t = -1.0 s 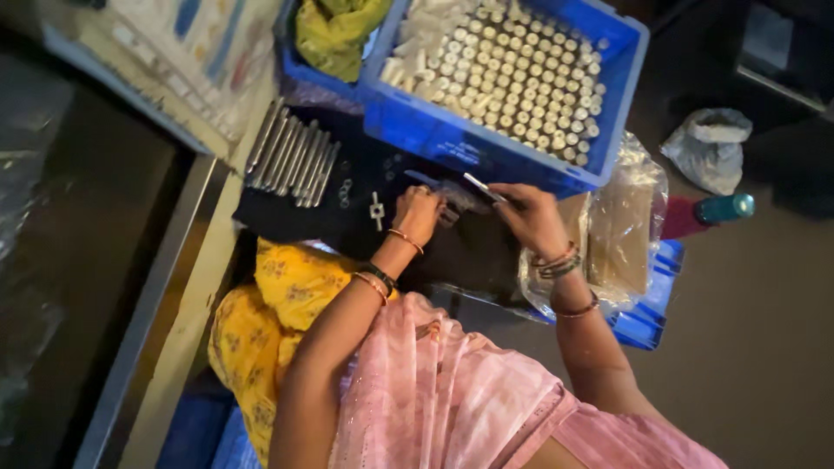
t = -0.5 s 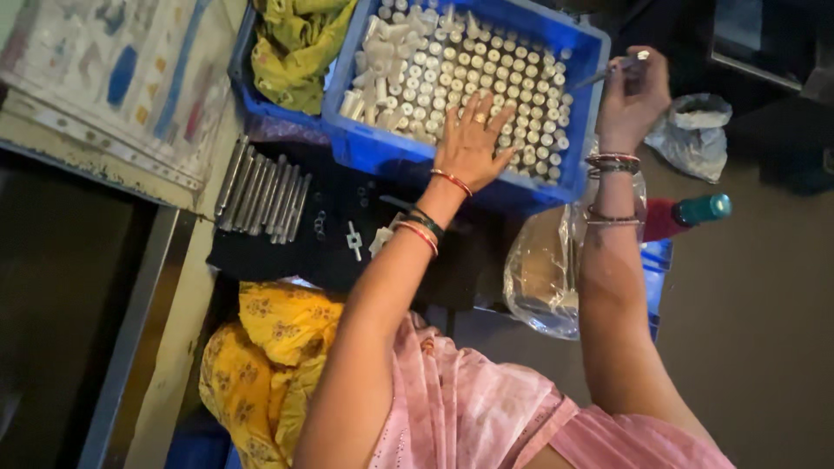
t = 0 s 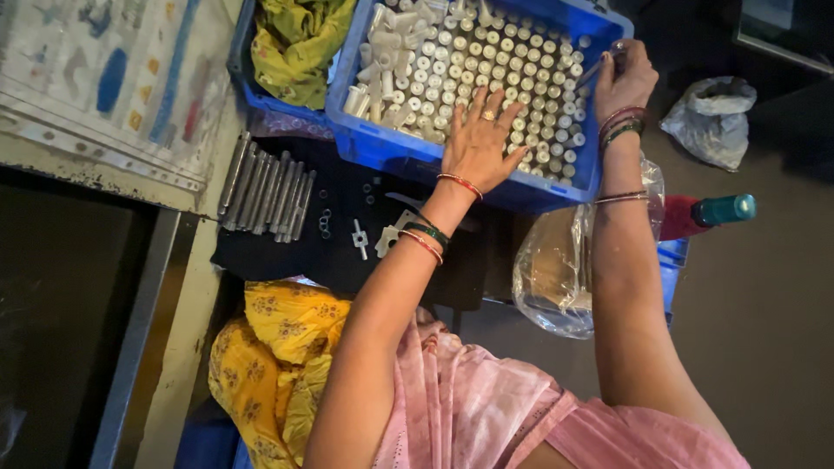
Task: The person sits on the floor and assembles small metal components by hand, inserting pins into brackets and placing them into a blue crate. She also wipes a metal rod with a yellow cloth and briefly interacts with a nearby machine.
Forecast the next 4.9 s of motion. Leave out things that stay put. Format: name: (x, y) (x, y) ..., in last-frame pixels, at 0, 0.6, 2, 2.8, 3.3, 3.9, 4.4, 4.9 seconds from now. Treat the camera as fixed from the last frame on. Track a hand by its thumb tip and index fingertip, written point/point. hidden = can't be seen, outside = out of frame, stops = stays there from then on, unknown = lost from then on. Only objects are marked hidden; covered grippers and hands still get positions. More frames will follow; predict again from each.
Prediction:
shiny metal rod: (596, 68) (598, 69) (570, 50) stops
shiny metal rod: (304, 205) (304, 205) (304, 205) (304, 205) (304, 205) (301, 200) (336, 189) (363, 265)
left hand: (523, 150)/(517, 103) (525, 149)/(518, 102) (432, 197)/(432, 168) (331, 250)/(342, 247) (336, 251)/(344, 237) (328, 248)/(339, 244) (351, 261)/(321, 258) (372, 271)/(343, 269)
right hand: (607, 51)/(617, 44) (614, 57)/(624, 36) (572, 78)/(577, 73) (322, 222)/(311, 213) (321, 202)/(311, 188) (310, 209)/(291, 208) (340, 182)/(340, 170) (371, 273)/(369, 268)

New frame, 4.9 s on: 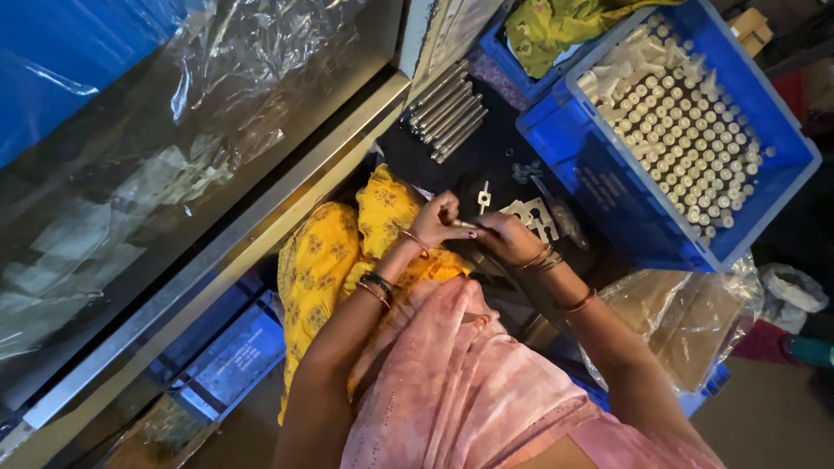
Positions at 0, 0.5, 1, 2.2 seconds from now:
shiny metal rod: (469, 227) (478, 230) (514, 196) (489, 195)
left hand: (474, 235)/(450, 220) (481, 237)/(460, 230) (430, 178)/(423, 199) (493, 136)/(492, 133)
right hand: (475, 236)/(474, 231) (483, 242)/(481, 233) (525, 205)/(521, 194) (504, 191)/(509, 169)

